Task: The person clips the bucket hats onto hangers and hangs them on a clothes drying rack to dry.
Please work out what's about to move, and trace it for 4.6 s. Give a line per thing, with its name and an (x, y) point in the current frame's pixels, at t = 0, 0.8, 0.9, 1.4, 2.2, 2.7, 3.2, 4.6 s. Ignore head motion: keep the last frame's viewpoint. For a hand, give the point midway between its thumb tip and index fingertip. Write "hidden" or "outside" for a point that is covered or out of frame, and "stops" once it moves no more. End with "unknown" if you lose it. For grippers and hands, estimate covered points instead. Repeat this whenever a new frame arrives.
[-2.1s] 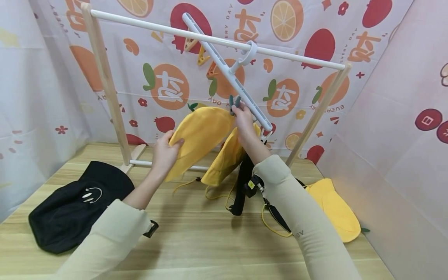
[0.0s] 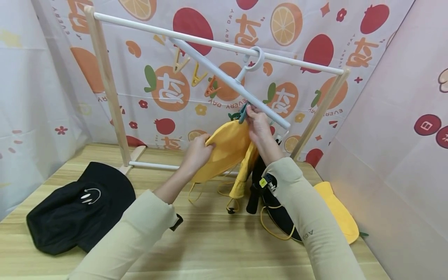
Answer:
yellow bucket hat with green sprout: (224, 149) (222, 148) (222, 148) (220, 144) (225, 140) (221, 139) stops
black bucket hat with white script: (279, 216) (279, 216) (279, 216) (279, 216) (279, 216) (279, 216) (276, 201) (273, 200)
pale blue clip hanger: (234, 85) (232, 81) (231, 80) (227, 76) (232, 76) stops
left hand: (203, 144) (207, 142) (206, 143) (206, 147) (207, 152) (212, 158) (247, 189) (234, 192)
right hand: (235, 103) (231, 102) (230, 104) (227, 112) (280, 142) (291, 186) (263, 199) (254, 211)

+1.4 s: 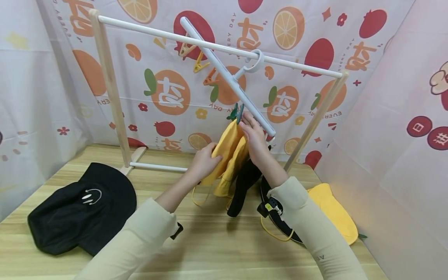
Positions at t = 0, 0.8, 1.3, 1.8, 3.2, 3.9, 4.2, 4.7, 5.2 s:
black bucket hat with white script: (279, 218) (279, 218) (279, 218) (295, 211) (292, 211) (271, 225) (264, 232) (256, 236) (255, 235)
left hand: (209, 152) (211, 158) (216, 163) (253, 194) (238, 196) (240, 206) (237, 212) (232, 226) (228, 220)
right hand: (231, 116) (285, 147) (294, 189) (267, 203) (257, 216) (242, 238) (247, 232) (250, 224) (257, 220)

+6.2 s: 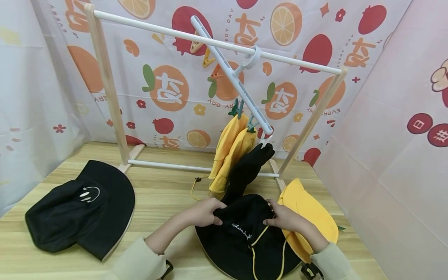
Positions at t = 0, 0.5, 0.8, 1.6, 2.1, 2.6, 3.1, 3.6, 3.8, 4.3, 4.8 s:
yellow bucket hat with green sprout: (227, 142) (227, 142) (227, 142) (227, 142) (227, 142) (227, 142) (227, 137) (229, 141) (234, 146) (239, 150) (236, 145)
black bucket hat with white script: (244, 235) (239, 224) (234, 220) (214, 217) (197, 220) (175, 215) (148, 205) (146, 179) (155, 167) (166, 149) (171, 152)
yellow bucket hat with green sprout: (233, 159) (233, 159) (233, 159) (233, 159) (233, 159) (233, 159) (227, 164) (232, 164) (237, 167) (250, 163) (253, 163)
left hand: (212, 224) (203, 213) (202, 209) (194, 200) (175, 202) (152, 195) (125, 182) (118, 159) (124, 150) (140, 133) (154, 131)
right hand: (253, 212) (254, 204) (250, 200) (229, 201) (213, 204) (202, 188) (205, 151) (212, 157) (219, 160) (234, 160) (223, 139)

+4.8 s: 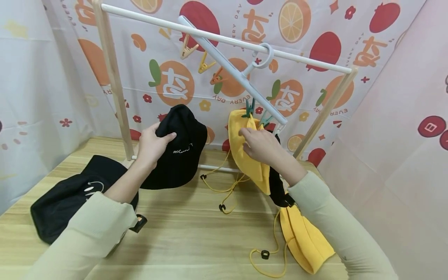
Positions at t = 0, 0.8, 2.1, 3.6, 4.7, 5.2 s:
yellow bucket hat with green sprout: (242, 144) (269, 140) stops
black bucket hat with white script: (176, 149) (191, 151) (194, 154) (206, 153) (215, 152) (220, 150)
pale blue clip hanger: (239, 78) (240, 75) (249, 82) (254, 88) (259, 89) (258, 90)
yellow bucket hat with green sprout: (260, 163) (285, 146) stops
left hand: (159, 128) (175, 130) (179, 134) (192, 134) (206, 131) (212, 128)
right hand: (228, 137) (213, 80) (216, 81) (228, 90) stops

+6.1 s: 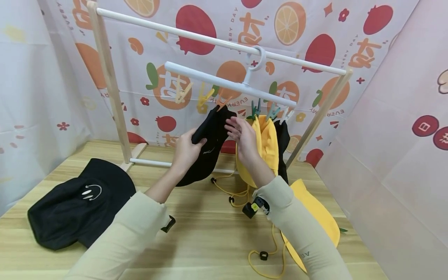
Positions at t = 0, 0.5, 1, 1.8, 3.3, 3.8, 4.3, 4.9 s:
black bucket hat with white script: (208, 145) (199, 143) (194, 143) (187, 135) (179, 111) stops
yellow bucket hat with green sprout: (314, 216) (314, 216) (314, 216) (314, 216) (314, 216) (287, 210) (285, 206) (276, 193)
pale blue clip hanger: (242, 88) (232, 87) (225, 86) (217, 81) (216, 74) stops
left hand: (193, 135) (182, 133) (174, 138) (170, 128) (257, 197) (261, 209) (264, 210) (253, 196)
right hand: (222, 117) (214, 135) (218, 150) (259, 165) unknown

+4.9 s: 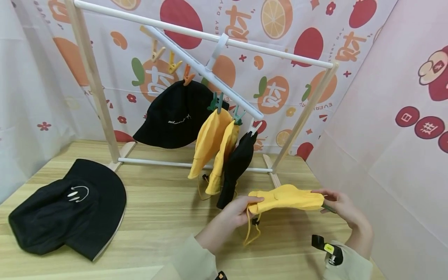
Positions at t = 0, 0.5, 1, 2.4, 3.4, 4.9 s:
yellow bucket hat with green sprout: (208, 140) (208, 140) (208, 140) (200, 148) (232, 145) (250, 145)
yellow bucket hat with green sprout: (286, 200) (267, 198) (230, 204) (154, 203) (97, 198) (155, 140)
pale blue clip hanger: (206, 72) (206, 72) (206, 72) (206, 72) (215, 76) (241, 81)
yellow bucket hat with green sprout: (223, 156) (223, 156) (223, 156) (223, 156) (249, 158) (271, 158)
left hand: (253, 199) (235, 207) (205, 205) (129, 197) (81, 187) (133, 128)
right hand: (306, 196) (289, 179) (252, 178) (184, 135) (225, 146) (256, 144)

